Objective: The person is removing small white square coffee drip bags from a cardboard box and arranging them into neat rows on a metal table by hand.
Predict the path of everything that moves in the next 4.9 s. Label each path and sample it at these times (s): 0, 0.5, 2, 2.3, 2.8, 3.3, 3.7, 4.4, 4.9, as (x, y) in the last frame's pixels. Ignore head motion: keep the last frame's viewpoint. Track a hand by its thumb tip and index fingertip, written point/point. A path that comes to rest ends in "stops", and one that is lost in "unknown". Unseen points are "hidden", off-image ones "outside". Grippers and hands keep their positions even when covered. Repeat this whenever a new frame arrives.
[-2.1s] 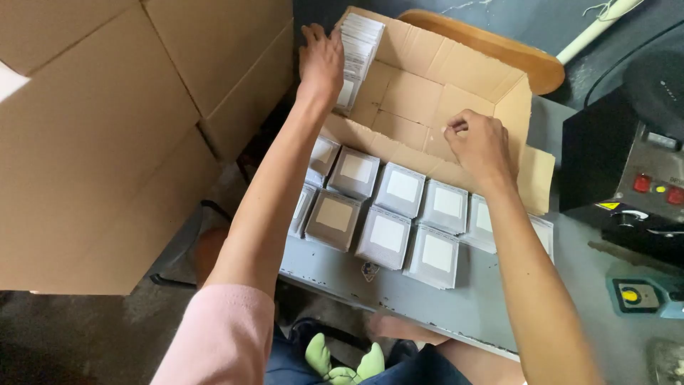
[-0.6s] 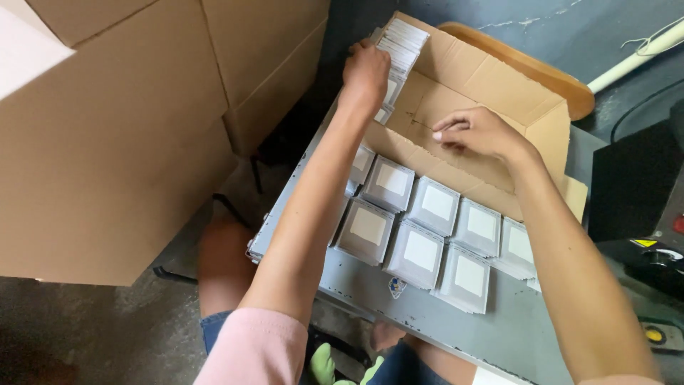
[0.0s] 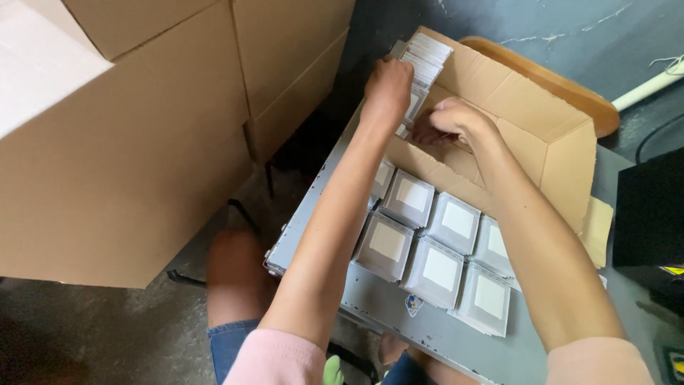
white square coffee drip bag: (457, 117) (515, 109) (590, 222) (571, 226) (554, 232) (541, 235) (543, 237) (540, 239) (551, 220)
left hand: (392, 80)/(402, 79) (419, 90)/(405, 83) (581, 236)/(606, 184) (566, 238)/(552, 200) (565, 244)/(568, 179) (553, 236)/(551, 194) (557, 212)/(566, 191) (561, 215)/(543, 215) (559, 197)/(537, 202)
right hand: (424, 131)/(418, 135) (540, 114)/(541, 112) (565, 237)/(571, 214) (555, 237)/(560, 210) (538, 244)/(542, 236) (532, 246)/(531, 237) (527, 250)/(525, 226) (525, 251)/(522, 228) (542, 241)/(540, 239)

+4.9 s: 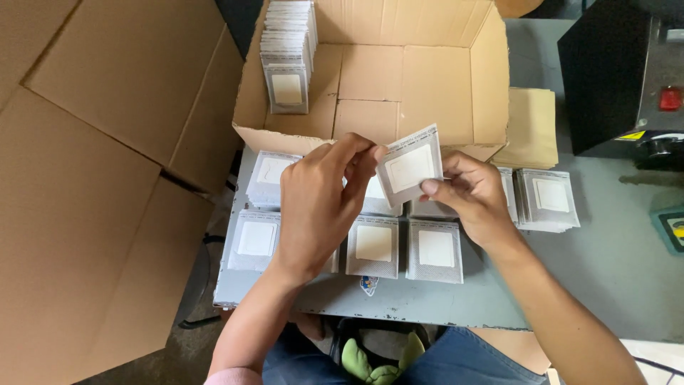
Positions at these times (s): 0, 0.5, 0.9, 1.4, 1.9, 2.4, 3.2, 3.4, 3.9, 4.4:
white square coffee drip bag: (410, 167) (410, 164) (408, 173) (417, 192) (437, 160) (418, 166) (423, 196) (422, 209) (427, 188) (420, 173)
left hand: (376, 152)/(366, 164) (368, 142)/(363, 134) (385, 156)/(376, 160) (412, 188)/(378, 191) (411, 192)/(401, 154) (393, 170)/(379, 189) (399, 182)/(399, 146) (406, 191)/(406, 156) (418, 215)/(407, 138) (419, 183)/(382, 107)
right hand: (426, 186)/(428, 182) (425, 181)/(428, 177) (436, 180)/(428, 172) (441, 174)/(448, 181) (437, 179)/(437, 158) (440, 168)/(442, 189) (450, 175)/(432, 169) (425, 184)/(420, 152) (431, 175)/(444, 133) (432, 180)/(442, 139)

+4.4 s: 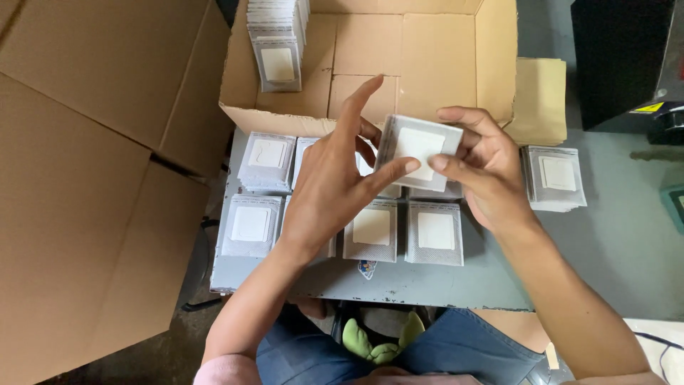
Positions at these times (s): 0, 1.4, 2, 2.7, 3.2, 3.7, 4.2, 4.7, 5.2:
white square coffee drip bag: (419, 153) (412, 141) (429, 133) (428, 135) (421, 133) (419, 144) (417, 151) (480, 147) (505, 263)
left hand: (418, 164)/(377, 80) (394, 171)/(386, 86) (392, 170)/(389, 94) (396, 165)/(384, 95) (410, 159)/(392, 149) (409, 163)/(386, 163) (391, 166)/(390, 173) (410, 261)/(384, 259) (437, 293)/(441, 273)
right hand: (432, 160)/(442, 116) (428, 152)/(447, 101) (433, 155)/(446, 139) (436, 149)/(450, 136) (431, 158)/(464, 142) (431, 163)/(469, 150) (431, 167)/(466, 147) (498, 151)/(522, 147) (525, 261)/(524, 252)

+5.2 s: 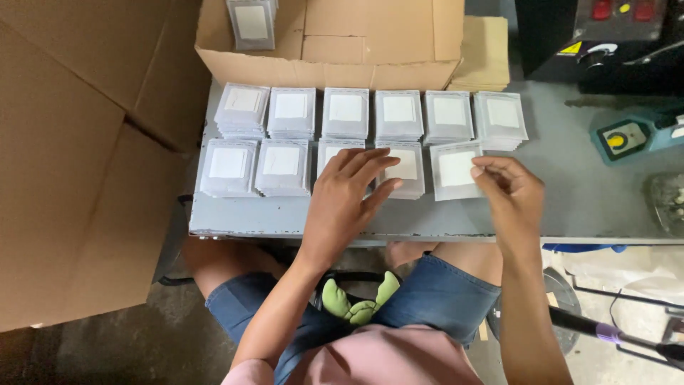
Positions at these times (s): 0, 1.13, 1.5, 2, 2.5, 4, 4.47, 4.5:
white square coffee drip bag: (251, 22) (251, 22) (251, 22) (251, 22) (251, 22) (243, 13) (259, 1) outside
left hand: (396, 177)/(400, 160) (431, 192)/(430, 167) (426, 195)/(428, 170) (437, 200)/(438, 177) (334, 133)/(323, 86) (236, 22)/(235, 25) outside outside
right hand: (474, 166)/(473, 161) (450, 194)/(455, 170) (448, 195)/(456, 174) (448, 198)/(460, 171) (481, 184)/(481, 178) (263, 25)/(259, 27) (255, 4)/outside outside

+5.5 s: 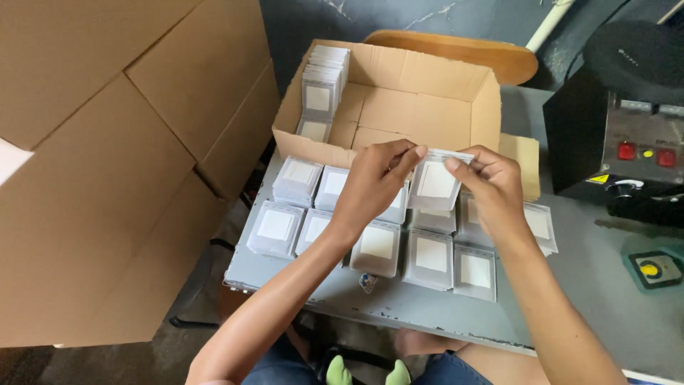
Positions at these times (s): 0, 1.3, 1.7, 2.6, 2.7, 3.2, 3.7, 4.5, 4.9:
white square coffee drip bag: (437, 181) (441, 191) (438, 199) (446, 197) (440, 200) (447, 201) (439, 205) (439, 222) (435, 215)
left hand: (416, 150)/(421, 163) (454, 205)/(441, 205) (437, 213)/(428, 219) (448, 236)/(430, 209) (444, 223)/(425, 204) (442, 226)/(421, 205) (424, 215)/(396, 191) (434, 219)/(412, 190) (430, 212)/(407, 183)
right hand: (448, 161)/(447, 164) (446, 203)/(452, 192) (463, 187)/(457, 199) (446, 201)/(455, 196) (441, 208)/(450, 201) (439, 211)/(446, 192) (436, 211)/(441, 197) (443, 196)/(444, 207) (442, 195)/(444, 203)

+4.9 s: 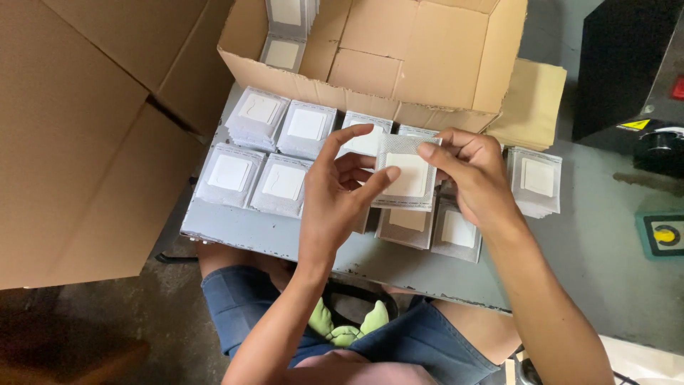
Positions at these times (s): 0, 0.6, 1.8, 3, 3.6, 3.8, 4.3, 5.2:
white square coffee drip bag: (406, 173) (410, 173) (382, 170) (382, 159) (385, 166) (384, 172) (390, 177) (459, 235)
left hand: (397, 172)/(372, 131) (402, 188)/(386, 146) (371, 163)/(347, 125) (377, 190)/(353, 148) (380, 211)/(358, 165) (376, 216)/(356, 171) (363, 220)/(346, 182) (384, 240)/(388, 216)
right hand: (420, 147)/(423, 156) (422, 150)/(422, 147) (411, 169)/(412, 135) (404, 168)/(412, 126) (403, 171)/(412, 138) (402, 177)/(413, 140) (407, 183)/(420, 151) (476, 242)/(486, 226)

